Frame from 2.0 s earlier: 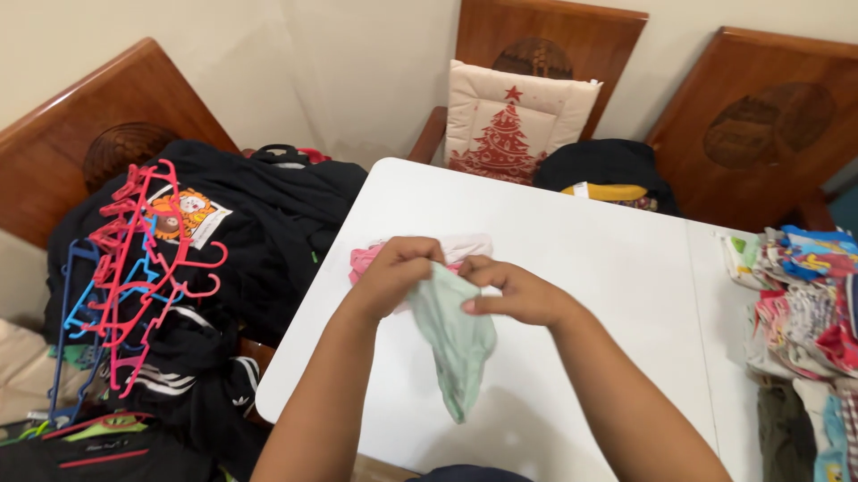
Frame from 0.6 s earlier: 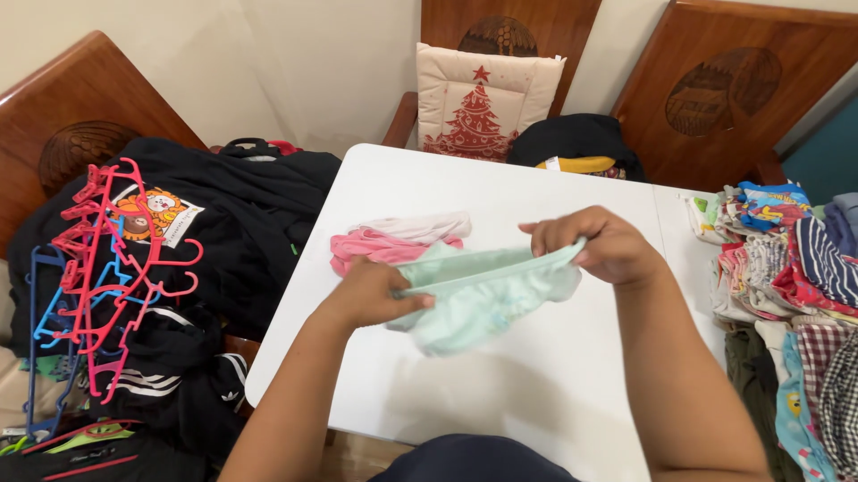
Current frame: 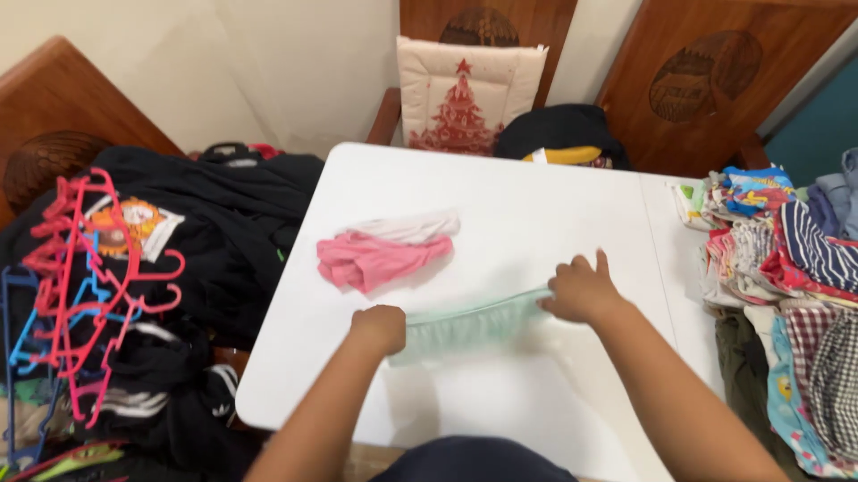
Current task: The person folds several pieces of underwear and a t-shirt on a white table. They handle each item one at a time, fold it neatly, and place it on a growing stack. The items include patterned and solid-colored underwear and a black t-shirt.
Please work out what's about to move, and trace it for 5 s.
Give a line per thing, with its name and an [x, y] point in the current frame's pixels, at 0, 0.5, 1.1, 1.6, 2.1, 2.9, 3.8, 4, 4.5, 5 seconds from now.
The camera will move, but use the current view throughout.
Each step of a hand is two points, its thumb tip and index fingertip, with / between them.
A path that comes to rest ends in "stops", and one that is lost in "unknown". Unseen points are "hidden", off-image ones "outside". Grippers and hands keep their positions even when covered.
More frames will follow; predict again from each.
mint green underwear: [469, 328] [497, 224] [490, 289] [516, 344] [491, 316] [492, 315] [473, 319] [474, 327] [490, 327] [494, 332]
left hand: [388, 335]/[392, 329] [415, 272]/[420, 267] [387, 273]/[401, 255] [419, 291]/[415, 270] [459, 310]/[464, 298] [483, 329]/[487, 304] [482, 369]/[466, 372] [473, 392]/[458, 394] [478, 399]/[487, 386] [484, 361]/[474, 331]
right hand: [545, 301]/[554, 286] [569, 251]/[578, 245] [589, 283]/[598, 277] [612, 286]/[605, 264] [519, 357]/[518, 339] [541, 350]/[546, 335] [469, 312]/[453, 295] [468, 310]/[457, 288] [526, 379]/[514, 341] [516, 354]/[519, 353]

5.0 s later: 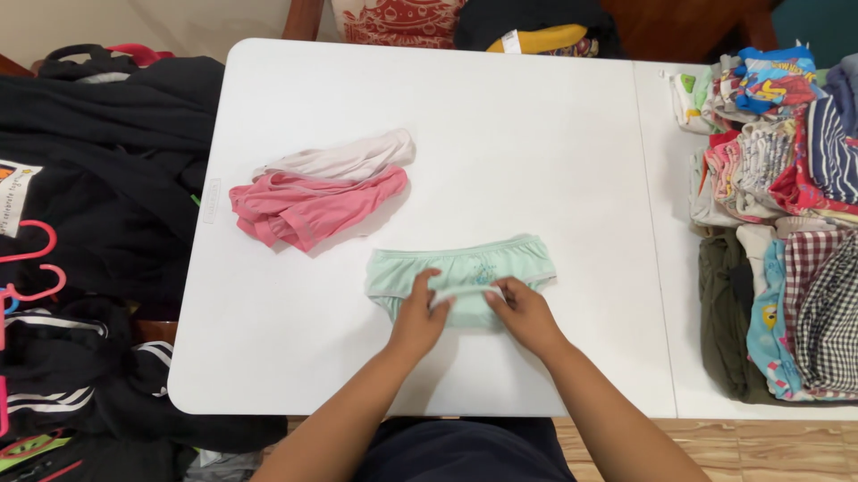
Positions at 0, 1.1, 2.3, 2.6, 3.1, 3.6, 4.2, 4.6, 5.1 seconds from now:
mint green underwear: [463, 274] [461, 268] [452, 275] [448, 271] [448, 277] [440, 264] [450, 273] [455, 274] [451, 262]
left hand: [453, 308]/[440, 276] [464, 308]/[465, 293] [465, 303]/[474, 286] [449, 301]/[447, 262] [427, 293]/[440, 260] [455, 307]/[464, 287] [460, 312]/[448, 263] [453, 311]/[438, 264] [438, 285]/[434, 278]
right hand: [487, 297]/[491, 294] [471, 290]/[476, 266] [497, 289]/[506, 255] [485, 295]/[477, 269] [479, 268]/[477, 243] [475, 264]/[470, 245] [473, 266]/[455, 247] [497, 272]/[473, 257] [475, 294]/[470, 262]

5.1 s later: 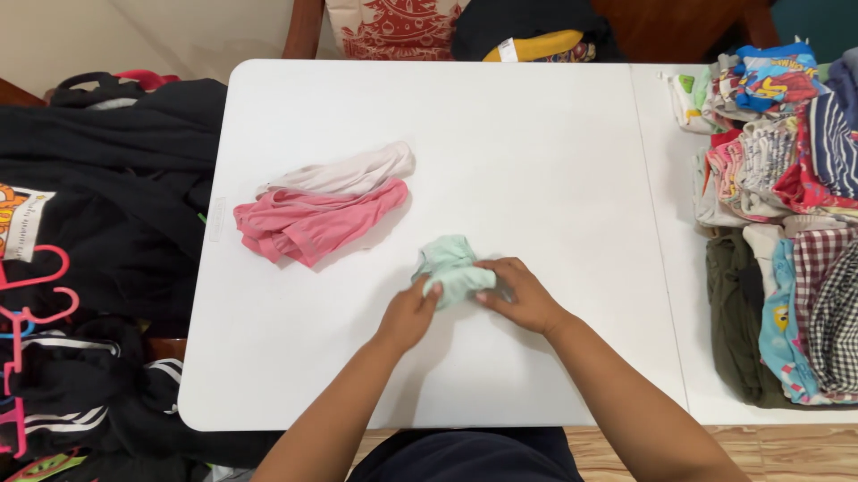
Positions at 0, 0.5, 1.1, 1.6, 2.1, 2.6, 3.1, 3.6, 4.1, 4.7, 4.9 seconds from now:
mint green underwear: [453, 270] [442, 267] [438, 249] [448, 264] [489, 261] [535, 277] [714, 173] [775, 36] [702, 83] [763, 84] [763, 84]
left hand: [442, 294]/[438, 286] [419, 262]/[403, 256] [454, 282]/[447, 251] [469, 286]/[436, 238] [465, 226]/[466, 231] [502, 241]/[481, 234] [665, 198]/[680, 148] [726, 68]/[743, 30] [664, 116]/[666, 81] [594, 177]/[575, 147] [516, 222]/[500, 198]
right hand: [478, 302]/[472, 269] [458, 241]/[472, 242] [455, 244]/[472, 235] [449, 241]/[466, 236] [516, 224]/[496, 233] [565, 248]/[559, 249] [723, 184]/[714, 149] [782, 64]/[776, 26] [718, 97]/[711, 71] [685, 102]/[679, 68] [568, 208]/[548, 186]

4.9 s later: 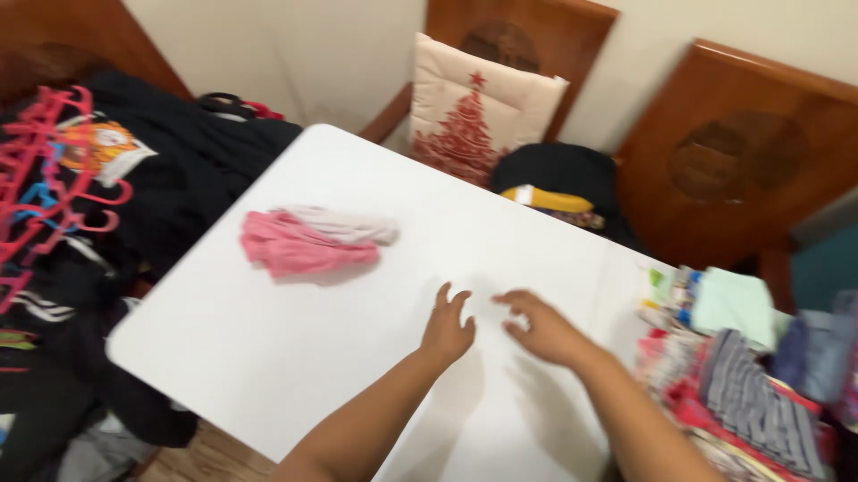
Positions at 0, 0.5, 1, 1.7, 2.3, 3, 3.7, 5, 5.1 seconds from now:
bright pink underwear: [300, 248] [323, 249] [306, 331] [349, 343] [375, 322] [385, 326] [329, 320] [391, 260] [412, 230]
left hand: [471, 321]/[467, 292] [312, 275]/[309, 269] [311, 256]/[313, 249] [301, 280]/[277, 281] [308, 301]/[309, 288] [329, 280]/[354, 284] [331, 330]/[377, 322] [316, 250]/[321, 227] [327, 282]/[325, 260]
right hand: [506, 325]/[497, 298] [333, 320]/[330, 296] [325, 279]/[331, 286] [421, 331]/[445, 320] [426, 345]/[420, 336] [418, 354]/[425, 338] [363, 337]/[331, 310] [497, 296]/[490, 274] [497, 302]/[498, 268]

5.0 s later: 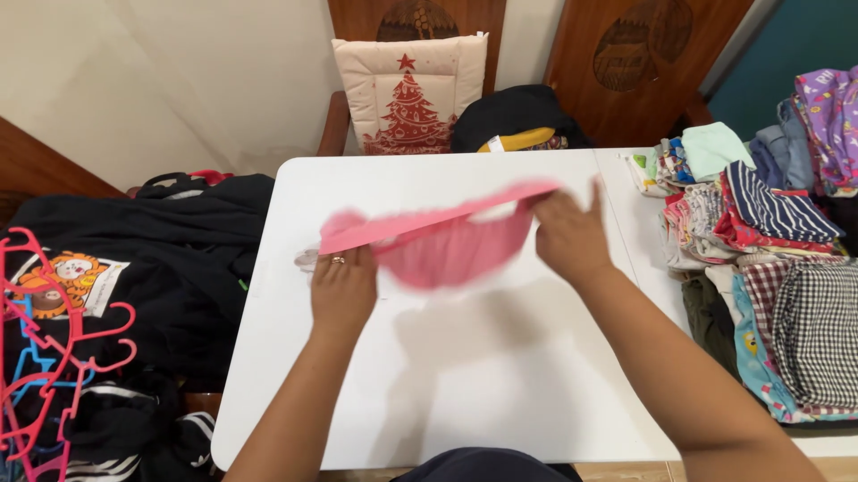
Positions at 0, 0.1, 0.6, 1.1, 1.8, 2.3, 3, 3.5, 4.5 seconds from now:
bright pink underwear: [442, 241] [446, 207] [468, 353] [448, 326] [481, 248] [489, 235] [467, 308] [476, 313] [484, 323]
left hand: [367, 266]/[360, 244] [388, 292]/[372, 276] [456, 311]/[440, 317] [461, 291]/[450, 302] [382, 253]/[383, 241] [384, 255]/[377, 243] [391, 293]/[374, 272] [454, 301]/[460, 289] [399, 295]/[382, 305]
right hand: [549, 225]/[533, 211] [552, 231]/[539, 203] [455, 286]/[430, 250] [504, 282]/[496, 274] [583, 249]/[587, 244] [602, 234]/[615, 227] [552, 259]/[555, 231] [503, 364]/[489, 359] [553, 300]/[571, 280]

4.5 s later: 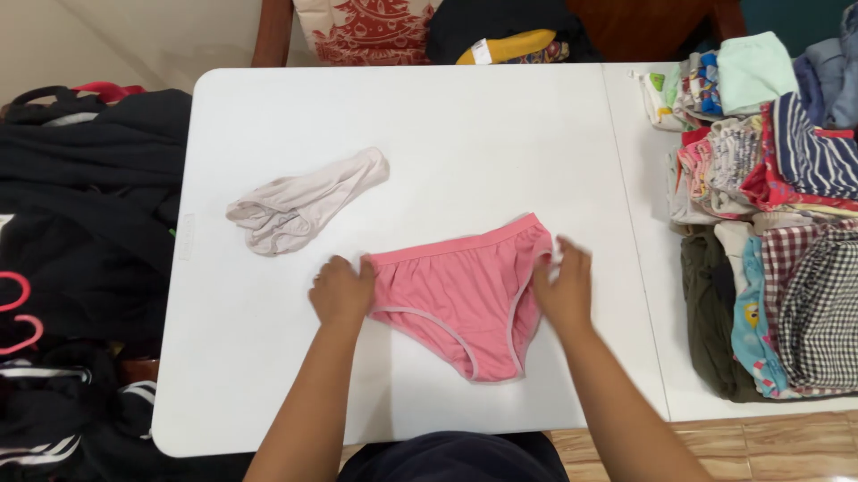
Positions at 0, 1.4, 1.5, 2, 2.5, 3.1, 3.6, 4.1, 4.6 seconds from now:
bright pink underwear: [463, 292] [450, 288] [449, 293] [452, 278] [453, 276] [442, 283] [434, 298] [422, 295] [425, 294]
left hand: [365, 259]/[347, 271] [453, 373]/[452, 364] [448, 361]/[450, 353] [434, 268]/[419, 262] [459, 302]/[448, 267] [502, 360]/[502, 321] [403, 298]/[416, 293] [398, 311]/[375, 297] [434, 314]/[415, 274]
right hand: [540, 262]/[561, 240] [491, 380]/[481, 357] [483, 370]/[477, 349] [480, 265]/[484, 262] [460, 281]/[462, 250] [513, 299]/[523, 288] [487, 281]/[468, 285] [458, 305]/[452, 268] [418, 292]/[413, 257]

